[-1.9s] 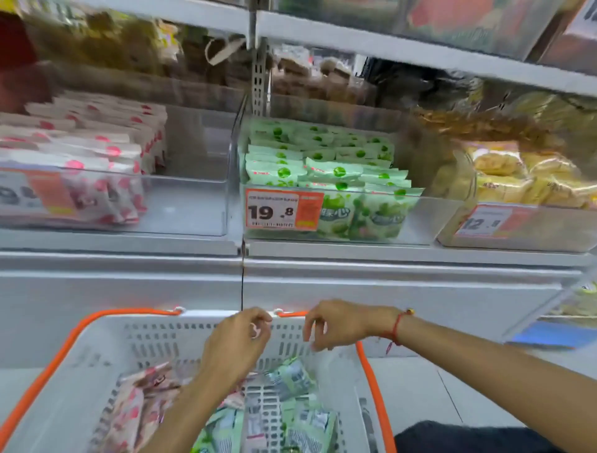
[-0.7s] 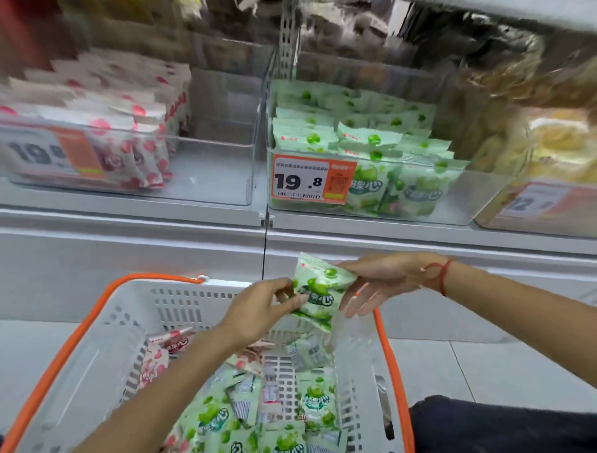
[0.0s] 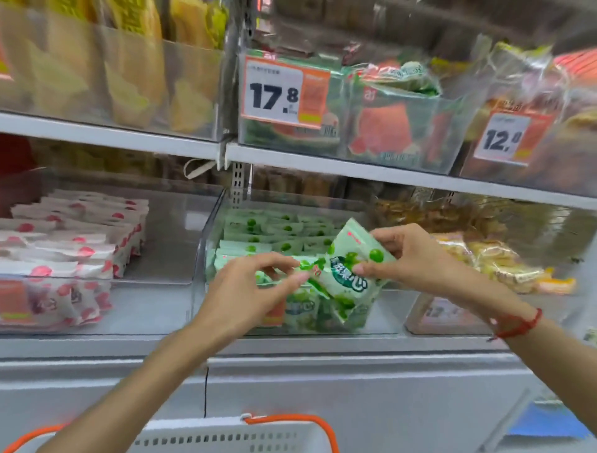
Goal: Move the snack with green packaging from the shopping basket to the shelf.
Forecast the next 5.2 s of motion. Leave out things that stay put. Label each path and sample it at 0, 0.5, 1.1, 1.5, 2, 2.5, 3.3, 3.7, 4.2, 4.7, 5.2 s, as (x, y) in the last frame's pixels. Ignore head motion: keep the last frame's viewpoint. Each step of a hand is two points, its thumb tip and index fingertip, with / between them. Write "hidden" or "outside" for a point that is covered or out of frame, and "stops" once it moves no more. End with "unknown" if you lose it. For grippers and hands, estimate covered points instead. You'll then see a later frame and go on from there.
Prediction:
green snack packet: (350, 269) (361, 229) (351, 234) hidden hidden hidden hidden hidden hidden hidden hidden
green snack packet: outside outside outside outside outside outside (303, 343) (372, 219) (355, 244) (352, 242) hidden
left hand: (309, 274)/(305, 270) (305, 260)/(306, 247) (303, 258)/(308, 246) (298, 266)/(297, 254) outside outside (299, 333)/(303, 314) (315, 265)/(316, 245) (315, 268)/(316, 251) (315, 269)/(317, 251) (314, 277)/(315, 258)
right hand: (350, 272)/(346, 260) (371, 224)/(372, 210) (363, 237)/(354, 221) (357, 264)/(355, 248) outside outside (317, 337)/(312, 320) (373, 224)/(383, 209) (355, 252)/(357, 236) (365, 246)/(356, 235) (360, 264)/(354, 243)

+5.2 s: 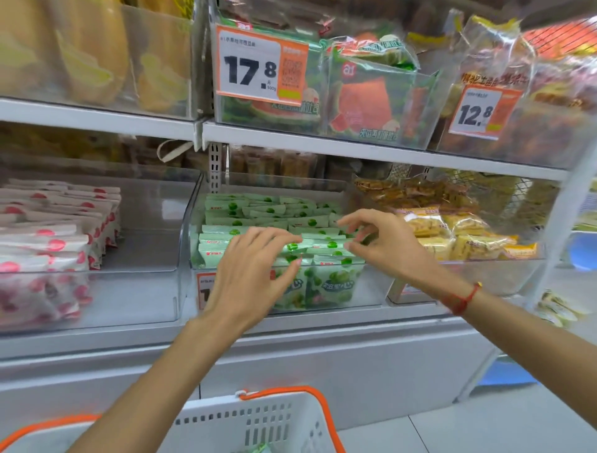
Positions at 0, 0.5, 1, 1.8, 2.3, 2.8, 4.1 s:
green snack packet: outside outside outside (324, 333) (362, 228) (340, 227) hidden
left hand: (300, 259)/(300, 240) (209, 439)/(217, 423) outside (279, 293)/(286, 296) (317, 242)/(307, 227) (316, 242)/(308, 229) (227, 416)/(229, 399)
right hand: (344, 244)/(337, 224) outside outside (324, 341)/(327, 330) (361, 226)/(365, 212) (353, 236)/(342, 222) (278, 432)/(268, 424)

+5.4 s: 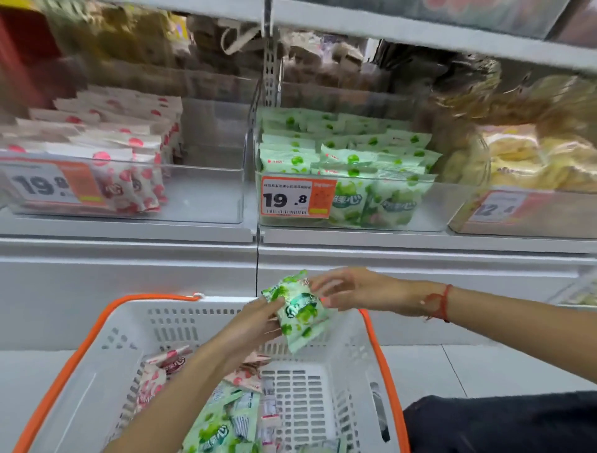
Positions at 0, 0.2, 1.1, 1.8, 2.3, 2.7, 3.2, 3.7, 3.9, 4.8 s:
green snack packet: (300, 310) (333, 274) (457, 139) (409, 147) hidden hidden hidden hidden hidden hidden
green snack packet: (212, 431) (212, 431) (212, 431) (212, 431) (212, 431) (212, 431) (196, 427) (256, 333) (280, 262) (432, 143)
left hand: (289, 299)/(294, 301) (317, 262)/(330, 262) (395, 168)/(394, 164) (369, 202)/(378, 178) (326, 213)/(329, 194) (233, 370)/(238, 356) outside/(228, 449) (261, 343)/(250, 320) (279, 278)/(278, 267) (354, 188)/(364, 159)
right hand: (321, 302)/(310, 290) (335, 264)/(338, 251) (466, 137)/(476, 128) (426, 156)/(412, 152) (387, 186)/(382, 172) (276, 395)/(273, 386) outside/(267, 429) (274, 338)/(275, 328) (300, 278)/(294, 268) (427, 164)/(446, 135)

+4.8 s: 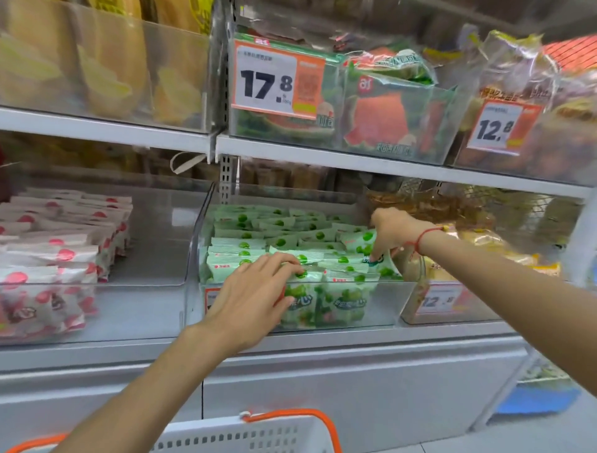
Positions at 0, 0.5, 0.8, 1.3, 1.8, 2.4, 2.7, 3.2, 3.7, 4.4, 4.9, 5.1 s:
green snack packet: outside outside outside outside outside outside outside (367, 274) (382, 249) (370, 248) (363, 255) (365, 254)
left hand: (301, 293)/(309, 264) (295, 295)/(304, 270) (299, 292)/(307, 265) (281, 299)/(284, 265) outside outside (230, 440)/(236, 437) (305, 294)/(304, 283) (317, 281)/(313, 265) stops
right hand: (369, 261)/(381, 236) (378, 237)/(366, 235) (370, 257)/(359, 238) (343, 305)/(337, 280) outside outside (243, 428)/(241, 434) (371, 271)/(367, 265) (375, 249)/(392, 231) (366, 248)/(372, 224) (370, 263)/(357, 245) (374, 252)/(358, 240)

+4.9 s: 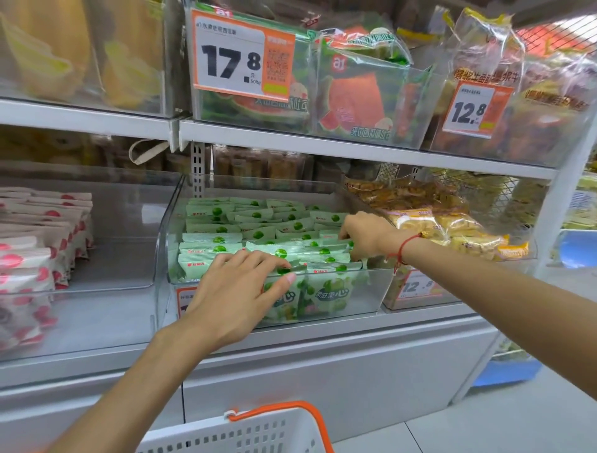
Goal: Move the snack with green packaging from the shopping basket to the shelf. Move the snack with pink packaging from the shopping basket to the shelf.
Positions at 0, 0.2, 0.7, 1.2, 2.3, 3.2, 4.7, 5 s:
pink snack packet: hidden hidden hidden hidden outside (232, 327) (149, 220) (151, 218)
left hand: (294, 273)/(296, 259) (293, 273)/(296, 257) (296, 273)/(293, 255) (218, 380)/(227, 365) outside (219, 353)/(229, 362) (17, 241)/(39, 216) (16, 241)/(39, 215)
right hand: (350, 252)/(337, 234) (354, 241)/(337, 229) (357, 249)/(352, 228) (289, 381)/(282, 377) outside (238, 347)/(234, 340) (134, 217)/(155, 215) (128, 218)/(145, 219)

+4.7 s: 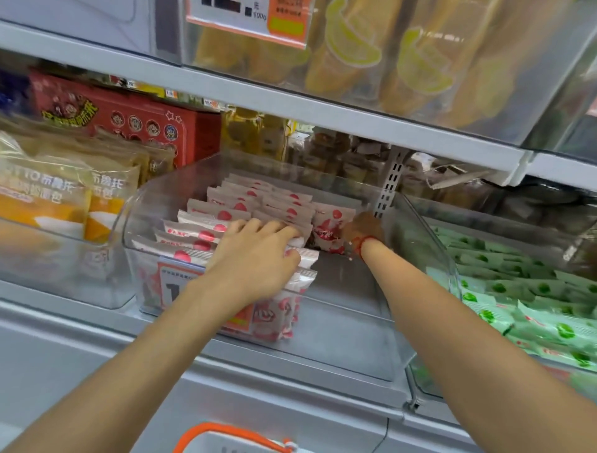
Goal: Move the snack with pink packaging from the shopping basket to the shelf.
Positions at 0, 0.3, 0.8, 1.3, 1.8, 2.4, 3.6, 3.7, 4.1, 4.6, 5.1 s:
pink snack packet: outside outside outside outside outside outside (353, 224) (340, 232) (330, 229) (330, 232) (361, 260)
left hand: (298, 240)/(306, 218) (297, 240)/(306, 217) (298, 238)/(297, 211) (303, 403)/(308, 390) outside outside (291, 241)/(291, 230) (291, 242)/(291, 229) (292, 241)/(292, 230) (287, 237)/(288, 228) (271, 400)/(277, 386)
right hand: (336, 226)/(350, 227) (328, 225)/(338, 229) (322, 239)/(317, 233) (365, 428)/(358, 418) outside outside (343, 225)/(363, 218) (336, 225)/(359, 222) (329, 234)/(336, 233) (326, 236)/(321, 233) (329, 450)/(312, 438)

